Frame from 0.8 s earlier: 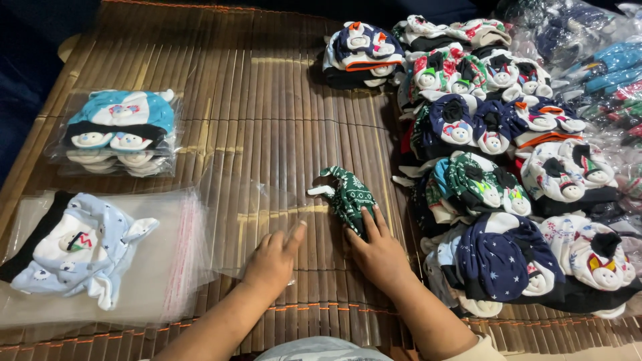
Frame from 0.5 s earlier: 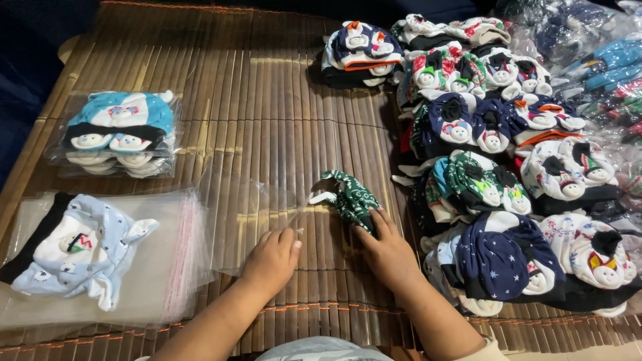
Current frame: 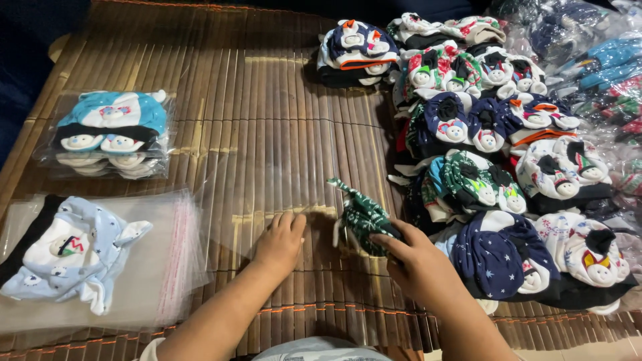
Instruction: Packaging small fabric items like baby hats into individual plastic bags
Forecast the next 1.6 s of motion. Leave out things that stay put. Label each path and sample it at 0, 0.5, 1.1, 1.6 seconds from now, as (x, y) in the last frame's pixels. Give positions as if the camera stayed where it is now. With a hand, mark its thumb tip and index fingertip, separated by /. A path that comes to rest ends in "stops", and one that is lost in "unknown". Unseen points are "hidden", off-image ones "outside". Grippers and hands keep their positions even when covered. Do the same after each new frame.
green patterned baby hat: (365, 221) (353, 261) (358, 253) (352, 240)
clear plastic bag: (256, 206) (266, 198) (280, 192) (275, 189)
left hand: (299, 238)/(300, 221) (306, 242)/(306, 218) (305, 239)/(316, 223) (300, 235)/(315, 214)
right hand: (393, 267)/(376, 237) (392, 284)/(362, 261) (388, 265)/(367, 242) (372, 253)/(363, 227)

